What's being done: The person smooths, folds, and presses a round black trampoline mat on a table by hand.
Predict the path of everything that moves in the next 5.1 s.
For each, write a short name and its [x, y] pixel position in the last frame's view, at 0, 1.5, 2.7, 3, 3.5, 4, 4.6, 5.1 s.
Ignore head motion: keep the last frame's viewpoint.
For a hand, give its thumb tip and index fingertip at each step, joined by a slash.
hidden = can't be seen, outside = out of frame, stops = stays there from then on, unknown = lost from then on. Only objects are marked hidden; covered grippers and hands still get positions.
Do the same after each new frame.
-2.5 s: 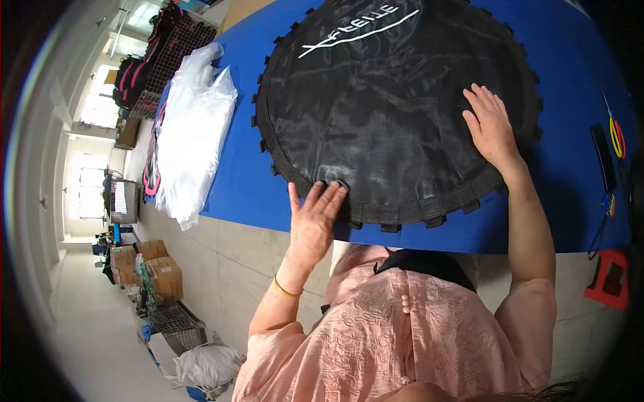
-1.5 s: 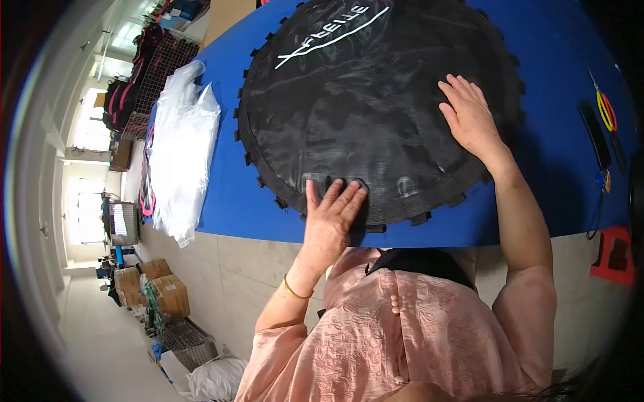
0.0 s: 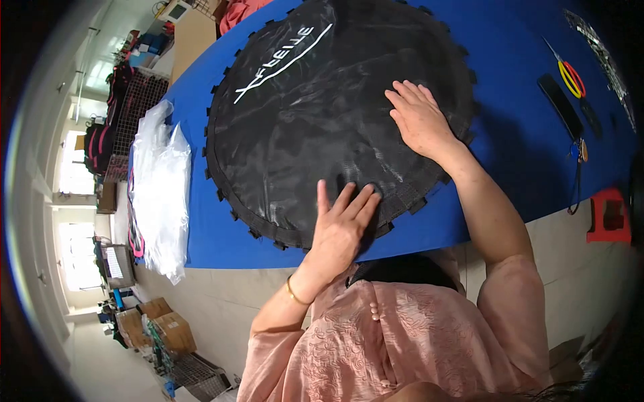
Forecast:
small round black pad: [373, 191] [256, 198] stops
left hand: [360, 224]/[374, 193] [260, 226]/[254, 196] stops
right hand: [395, 110]/[391, 91] outside/[440, 372] unknown

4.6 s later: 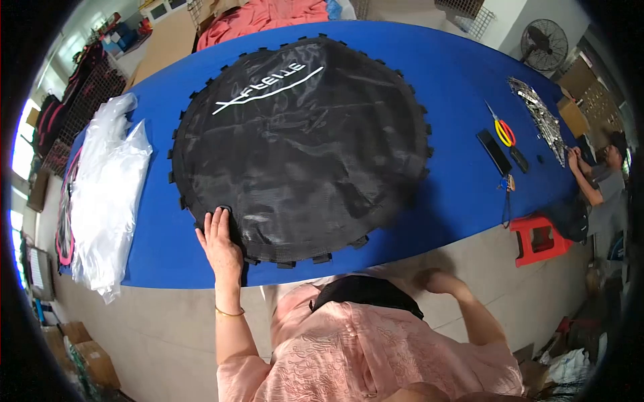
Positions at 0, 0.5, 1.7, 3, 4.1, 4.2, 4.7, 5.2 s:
round black trampoline mat: [300, 148] [300, 148] [300, 148] [308, 146] [320, 143] stops
small round black pad: [224, 211] [225, 211] [224, 213] [334, 217] [345, 211] [344, 212] [321, 194] [299, 185]
left hand: [223, 238]/[224, 210] [222, 240]/[224, 210] [223, 240]/[225, 211] [322, 244]/[334, 218] [333, 237]/[344, 213] [331, 237]/[344, 214] [306, 219]/[322, 195] [282, 213]/[298, 183]
right hand: [416, 283]/[412, 282] [396, 279]/[388, 270] [404, 286]/[401, 284] [379, 192]/[375, 178] stops

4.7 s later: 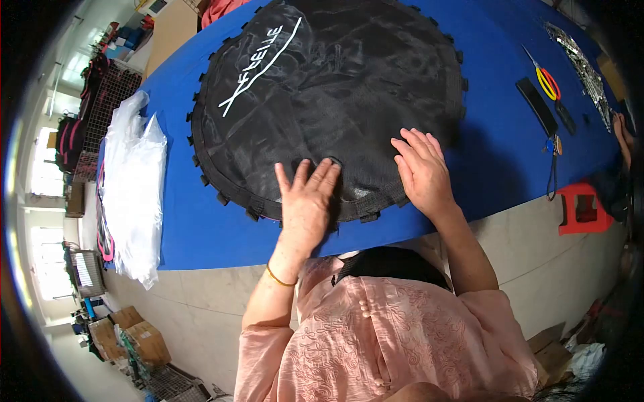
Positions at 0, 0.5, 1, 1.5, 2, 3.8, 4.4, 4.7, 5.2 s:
small round black pad: [334, 164] [309, 155] [318, 159] [325, 172] [354, 186] [357, 184] [331, 189] [331, 190] [252, 181]
left hand: [320, 193]/[335, 164] [295, 187]/[308, 154] [305, 192]/[317, 159] [312, 204]/[325, 174] [344, 217]/[354, 191] [346, 211]/[356, 188] [321, 217]/[330, 193] [320, 220]/[331, 195] [252, 203]/[254, 180]

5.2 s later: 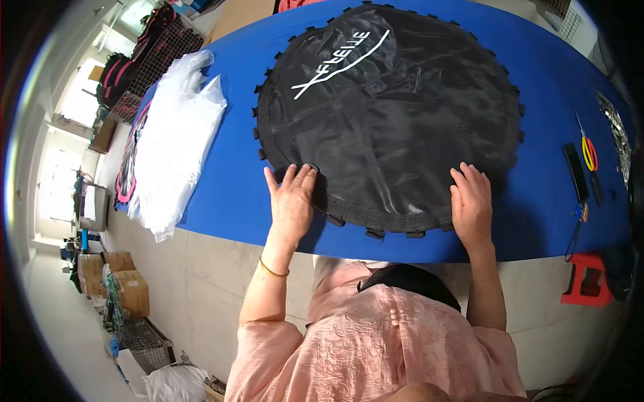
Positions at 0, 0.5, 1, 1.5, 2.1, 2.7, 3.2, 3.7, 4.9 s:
small round black pad: [312, 169] [348, 183] [373, 193] [369, 199] [378, 197] [372, 168] [386, 199] [364, 158] [318, 102]
left hand: [305, 190]/[314, 168] [334, 210]/[347, 185] [362, 220]/[374, 196] [352, 220]/[343, 199] stops

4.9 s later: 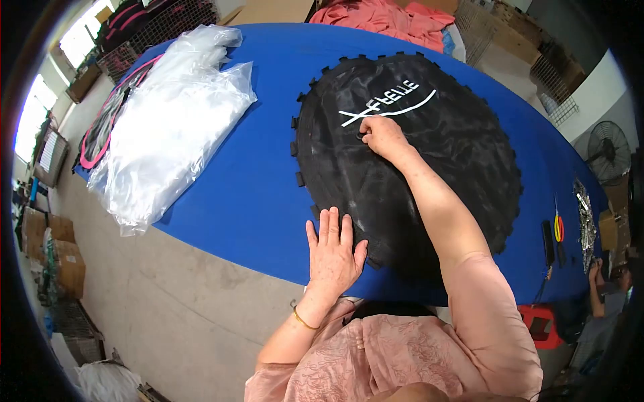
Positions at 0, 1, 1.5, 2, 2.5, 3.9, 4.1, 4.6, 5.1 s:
small round black pad: [362, 136] [398, 140] [424, 159] [443, 145] [440, 129] [425, 162] [418, 149] hidden hidden
right hand: [362, 138]/[362, 131] [398, 142]/[400, 134] [426, 162]/[428, 153] [443, 146]/[444, 140] [438, 132]/[440, 127] [425, 164]/[429, 156] [419, 153]/[420, 147] [418, 168]/[411, 152] [430, 157]/[426, 141]

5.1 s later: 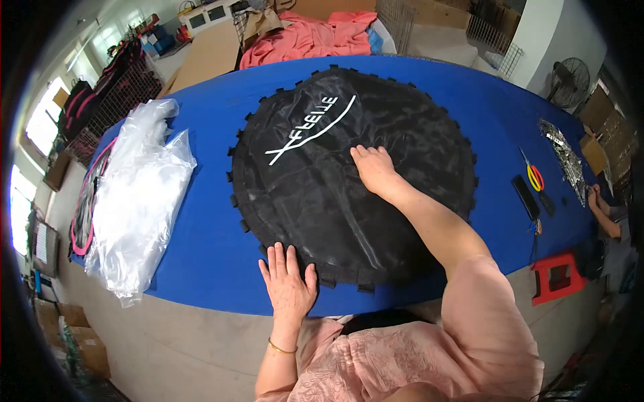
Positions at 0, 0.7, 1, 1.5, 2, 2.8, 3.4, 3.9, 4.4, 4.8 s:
right hand: [363, 163]/[356, 149] [367, 151]/[361, 139] [391, 156]/[383, 141] [421, 184]/[401, 168] [377, 174]/[360, 162] [378, 219]/[354, 207] [330, 223]/[306, 209] [296, 214]/[273, 200] [295, 229]/[271, 218] [272, 194]/[252, 182]

